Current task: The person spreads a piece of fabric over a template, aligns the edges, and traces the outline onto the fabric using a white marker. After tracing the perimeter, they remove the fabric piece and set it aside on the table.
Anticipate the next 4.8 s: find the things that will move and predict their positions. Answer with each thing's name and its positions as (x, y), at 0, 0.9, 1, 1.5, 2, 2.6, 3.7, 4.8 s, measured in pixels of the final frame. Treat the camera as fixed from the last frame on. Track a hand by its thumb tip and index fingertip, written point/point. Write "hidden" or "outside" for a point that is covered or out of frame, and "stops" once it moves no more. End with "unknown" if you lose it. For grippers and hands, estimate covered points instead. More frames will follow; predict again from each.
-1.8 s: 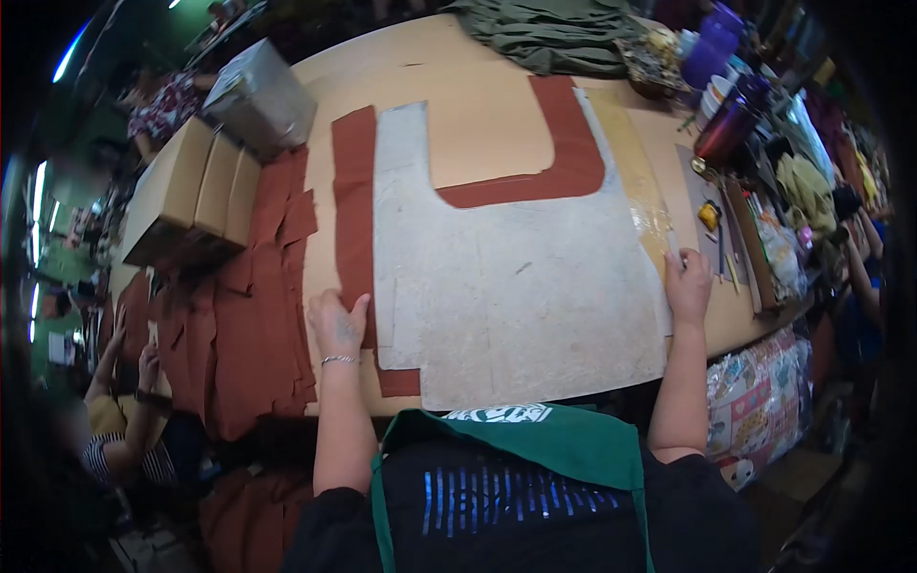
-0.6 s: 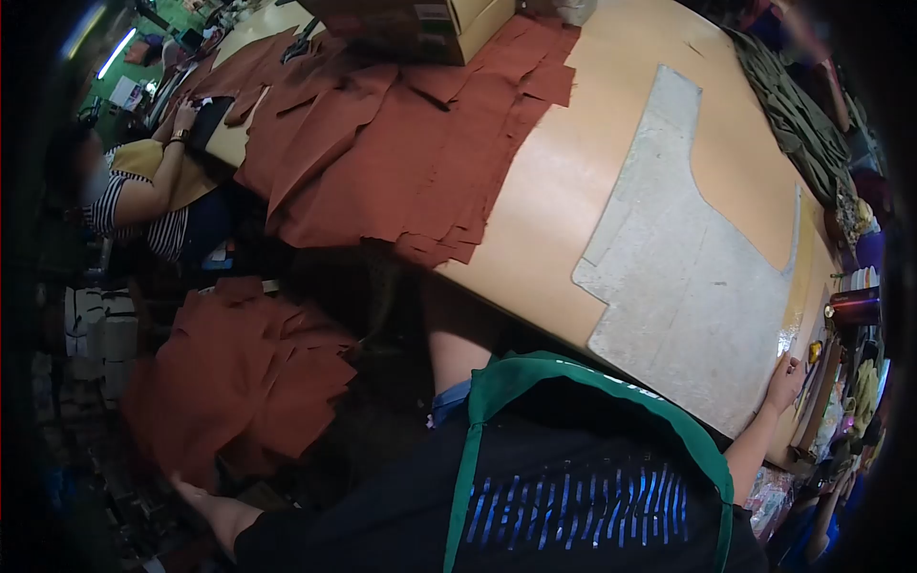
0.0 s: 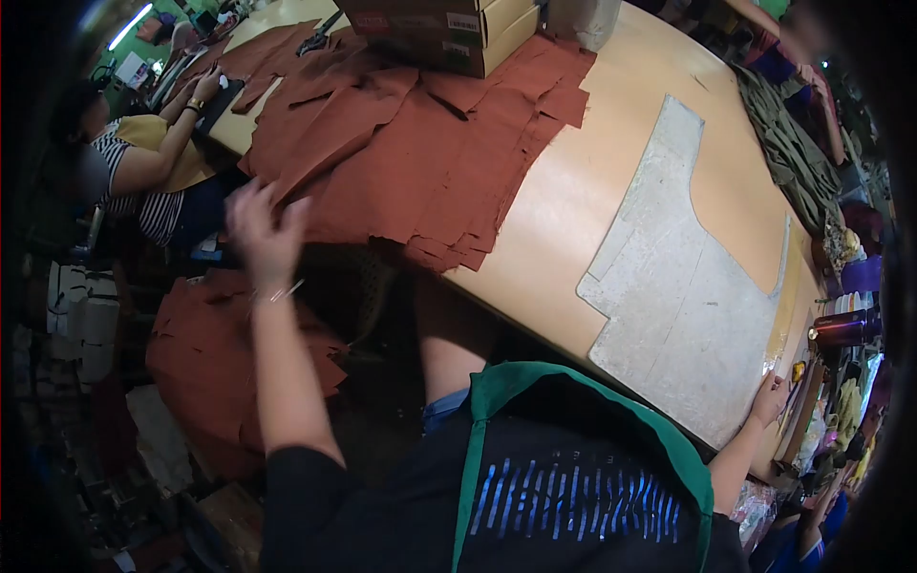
rust-red fabric piece: (394, 158) (502, 164) (547, 186) (627, 211) (762, 305) (650, 253) (787, 144) (646, 282)
white marker: hidden (782, 363) (731, 347) (730, 348) hidden hidden hidden hidden
left hand: (300, 201)/(275, 185) (713, 184)/(727, 188) (728, 217)/(724, 222) (739, 277)/(750, 275) (873, 335)/(865, 333) (538, 178)/(558, 175) outside (647, 245)/(647, 198)
right hand: (773, 372)/(776, 380) (782, 345)/(788, 343) (757, 321)/(761, 316) (715, 349)/(733, 330) (738, 373)/(757, 355) (746, 332)/(756, 349) (875, 248)/(883, 264) (760, 362)/(763, 371)

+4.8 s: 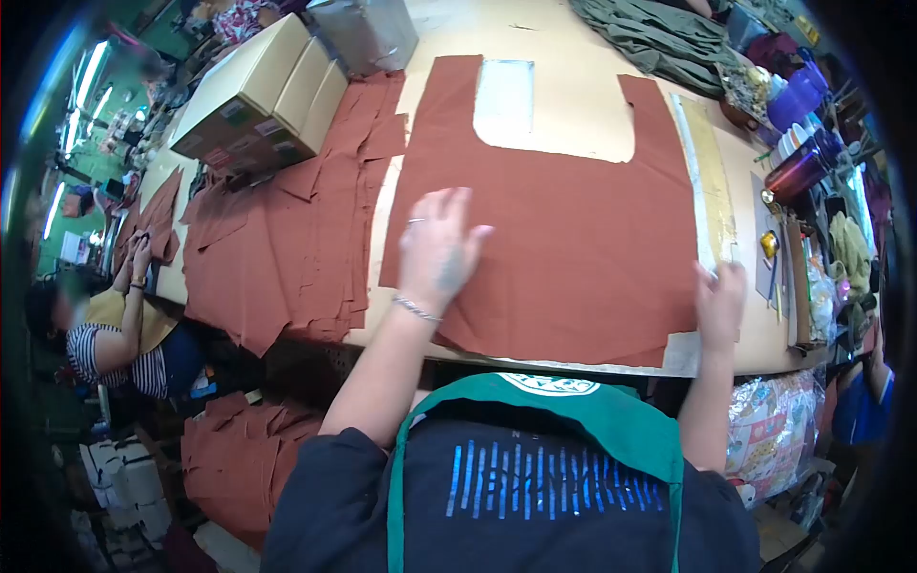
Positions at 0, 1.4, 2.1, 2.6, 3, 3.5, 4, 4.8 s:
grey U-shaped template with yellow taped edge: (709, 208) (745, 237) (786, 175) (821, 204) (834, 217) (831, 228) (823, 226) (664, 227)
rust-red fabric piece: (545, 251) (570, 247) (554, 241) (544, 248) (532, 239) (571, 250) (568, 250) (555, 146)
white marker: hidden hidden hidden (849, 315) (863, 342) (861, 343) (878, 364) hidden
left hand: (484, 231)/(458, 190) (507, 270)/(485, 211) (620, 339)/(623, 283) (692, 229)/(681, 183) (680, 184)/(669, 147) (644, 145)/(637, 143) (666, 196)/(656, 149) (452, 279)/(419, 245)
right hand: (698, 268)/(708, 276) (772, 245)/(773, 226) (827, 238)/(834, 237) (851, 274)/(856, 273) (865, 304)/(873, 300) (862, 304)/(872, 302) unknown

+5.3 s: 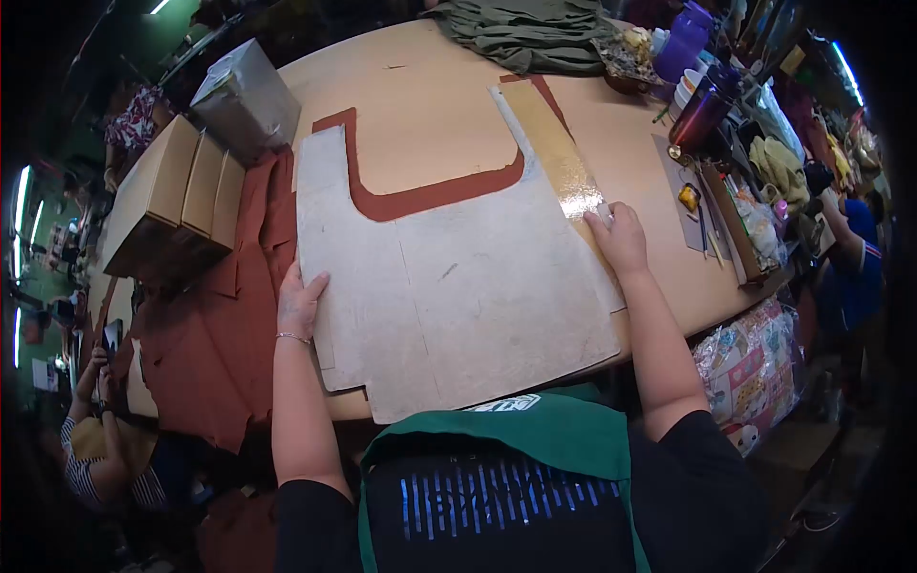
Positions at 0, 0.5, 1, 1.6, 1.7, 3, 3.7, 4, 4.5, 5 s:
grey U-shaped template with yellow taped edge: (458, 286) (463, 265) (466, 267) (445, 276) (443, 274) (455, 270) stops
white marker: hidden hidden (642, 285) (645, 284) (647, 285) (634, 269) (642, 266) (641, 266) (641, 267) (633, 273)
left hand: (326, 272)/(316, 251) (326, 244)/(308, 232) (341, 370)/(318, 331) (327, 359)/(315, 339) (329, 353)/(314, 338) (347, 321)/(322, 304) (342, 322)/(315, 298) (343, 322)/(312, 298) (344, 322)/(315, 304) (343, 320)/(317, 306)
right hand: (588, 216)/(609, 214) (581, 209)/(606, 200) (623, 299)/(633, 270) (629, 290)/(633, 268) (630, 289)/(633, 268) (614, 272)/(629, 261) (622, 272)/(636, 258) stops

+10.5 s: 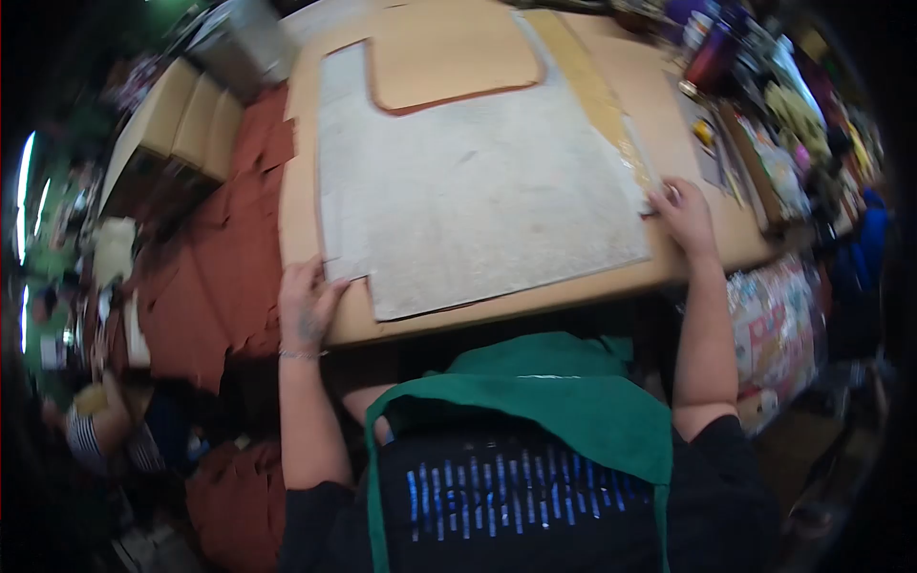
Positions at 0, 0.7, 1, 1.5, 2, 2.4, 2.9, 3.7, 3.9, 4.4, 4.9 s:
grey U-shaped template with yellow taped edge: (480, 186) (476, 180) (475, 183) (469, 179) (473, 178) (469, 180) (470, 181) (483, 192) (480, 199) (481, 215) (463, 228)
white marker: hidden (667, 190) (664, 198) (666, 200) (665, 207) hidden hidden hidden hidden hidden (585, 67)
left hand: (343, 283)/(324, 257) (336, 278)/(319, 279) (328, 279)/(317, 270) (325, 273)/(317, 278) (324, 275)/(317, 281) (376, 307)/(346, 268) (389, 312)/(382, 302) (483, 106)/(479, 95) (477, 110)/(476, 100) (462, 127)/(463, 111) (470, 117)/(482, 98)
right hand: (655, 199)/(666, 184) (637, 195)/(659, 181) (641, 211)/(661, 180) (640, 217)/(658, 189) (642, 219)/(660, 192) (643, 230)/(659, 210) (627, 270)/(639, 250) (599, 133)/(612, 128) (598, 135)/(611, 130) (586, 149)/(599, 142) (568, 68)/(583, 70)

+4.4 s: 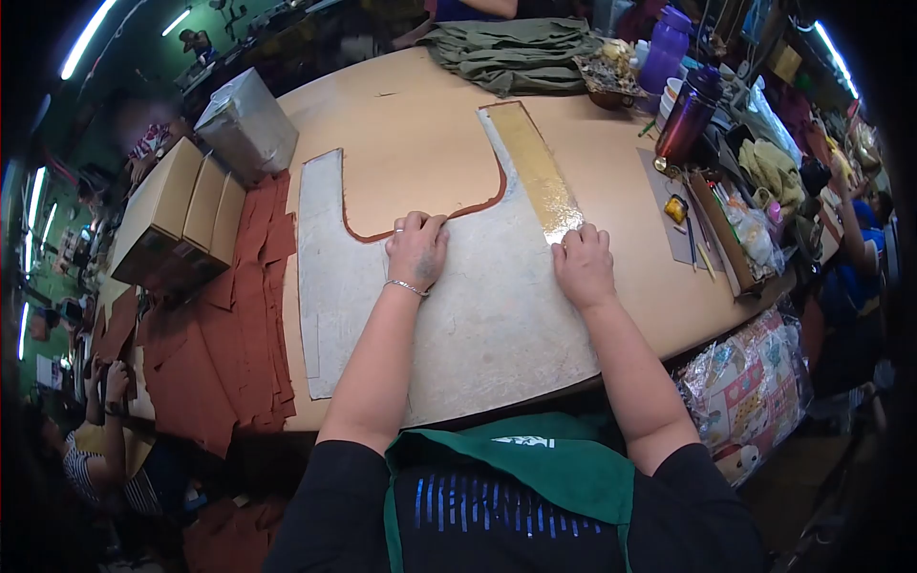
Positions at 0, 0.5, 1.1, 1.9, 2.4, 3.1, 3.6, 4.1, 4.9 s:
grey U-shaped template with yellow taped edge: (466, 308) (450, 319) (469, 324) (469, 330) (457, 326) (446, 303) (440, 295) stops
white marker: hidden (560, 159) (557, 163) (555, 162) (562, 162) (455, 307) (539, 292) (619, 306) (638, 299)
left hand: (442, 237)/(443, 221) (450, 225)/(461, 206) (488, 157)/(483, 141) (491, 152)/(480, 130) (322, 287)/(318, 268) (323, 381)/(293, 329) (409, 438)/(414, 412) (410, 409)/(417, 388) (369, 426)/(352, 405)
right hand: (556, 251)/(568, 243) (543, 163)/(558, 162) (540, 170)/(556, 160) (542, 170)/(555, 160) (544, 168)/(559, 162) (453, 324)/(440, 300) (538, 299)/(537, 283) (605, 306)/(604, 289) (628, 298)/(622, 296)

